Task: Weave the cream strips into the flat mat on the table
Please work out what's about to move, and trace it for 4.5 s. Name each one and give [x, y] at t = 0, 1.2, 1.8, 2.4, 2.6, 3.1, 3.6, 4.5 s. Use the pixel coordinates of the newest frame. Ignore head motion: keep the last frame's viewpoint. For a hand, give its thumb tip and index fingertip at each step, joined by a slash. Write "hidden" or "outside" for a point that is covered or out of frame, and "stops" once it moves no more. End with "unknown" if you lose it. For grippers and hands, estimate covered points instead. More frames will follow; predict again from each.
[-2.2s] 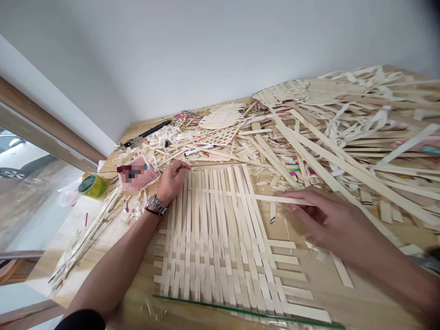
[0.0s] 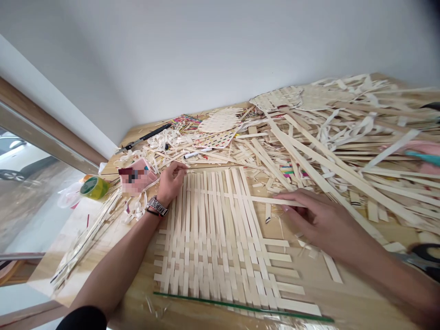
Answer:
left hand: [181, 171]/[187, 170] [173, 183]/[183, 175] [174, 185]/[183, 175] [179, 183]/[187, 179] [179, 183]/[186, 178] [178, 184]/[186, 178] [174, 179]/[181, 175] [171, 183]/[181, 175]

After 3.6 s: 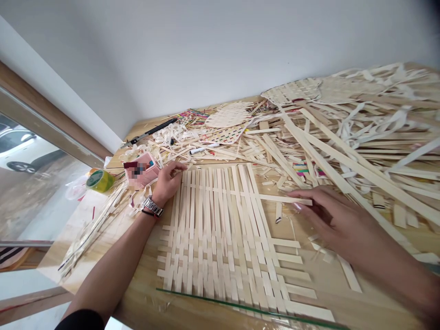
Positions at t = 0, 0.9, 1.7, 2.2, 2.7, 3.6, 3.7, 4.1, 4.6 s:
flat cream weaving strip: [247, 194] [246, 197] [245, 198] [241, 195] [239, 194] [241, 191] [240, 191] [237, 190] [233, 190]
left hand: [179, 174]/[186, 170] [176, 178]/[186, 170] [177, 179]/[187, 171] [177, 180]/[186, 172] [178, 179]/[187, 171] [179, 180]/[188, 172] [179, 180]/[189, 172] [177, 178]/[187, 171] [179, 186]/[181, 184]
right hand: [297, 204]/[288, 197] [290, 208]/[280, 204] [290, 209]/[277, 205] [290, 202]/[286, 203] [271, 201]/[273, 199] [285, 198]/[279, 195] stops

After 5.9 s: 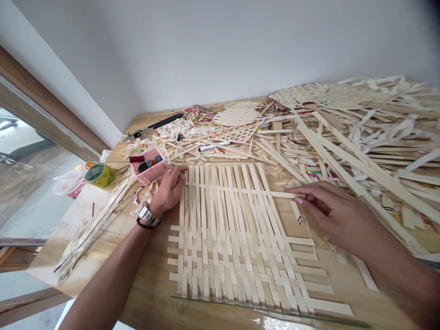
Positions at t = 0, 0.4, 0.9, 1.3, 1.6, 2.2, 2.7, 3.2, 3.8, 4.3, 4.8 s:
flat cream weaving strip: [242, 191] [241, 189] [241, 191] [237, 190] [230, 190] [229, 194] [230, 196] [227, 199] [228, 200] [229, 201] [230, 207]
left hand: [183, 176]/[188, 171] [181, 169]/[186, 170] [183, 175]/[179, 166] [183, 178]/[185, 175] [181, 177]/[184, 177] [197, 205]/[188, 192] [201, 201]/[190, 191] [198, 203]/[192, 194] [203, 206]/[199, 199] [205, 206]/[203, 200] [206, 206]/[204, 207]
right hand: [297, 197]/[290, 195] [298, 198]/[291, 196] [297, 198]/[290, 195] [296, 200]/[285, 193] [289, 204]/[277, 193] [283, 208]/[273, 197] [273, 208]/[272, 201] [273, 209]/[270, 206] [271, 209]/[269, 206] [272, 209]/[271, 209] [269, 212]/[270, 212]

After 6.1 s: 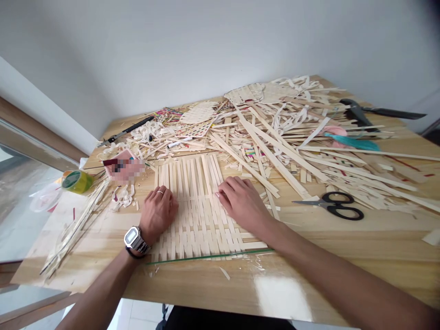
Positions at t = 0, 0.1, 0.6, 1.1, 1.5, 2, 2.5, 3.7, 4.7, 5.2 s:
left hand: [172, 197]/[172, 203] [173, 196]/[173, 203] [173, 196]/[173, 205] [159, 192]/[161, 199] [166, 206]/[166, 202] [164, 205]/[164, 206] [167, 206]/[166, 203] [167, 261]/[161, 274] [165, 217]/[162, 202] [164, 216]/[162, 203]
right hand: [219, 192]/[220, 196] [219, 192]/[220, 197] [218, 192]/[221, 198] [218, 191]/[219, 197] [215, 192]/[217, 196] [209, 197]/[216, 193] [214, 198]/[218, 195] [205, 254]/[207, 266] [221, 207]/[217, 200] [237, 196]/[233, 204]

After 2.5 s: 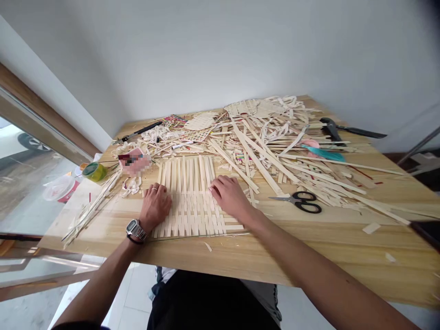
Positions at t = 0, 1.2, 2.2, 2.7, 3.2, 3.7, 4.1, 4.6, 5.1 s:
left hand: [169, 195]/[168, 193] [165, 235]/[160, 243] [166, 203]/[165, 191] [166, 203]/[164, 193] [165, 202]/[163, 194] [170, 201]/[169, 192] stops
right hand: [208, 191]/[212, 190] [196, 233]/[197, 242] [213, 198]/[210, 193] [226, 190]/[223, 196] [226, 189]/[222, 194] [224, 188]/[222, 193] [226, 181]/[224, 186] [223, 190]/[223, 192] [227, 183]/[227, 187]

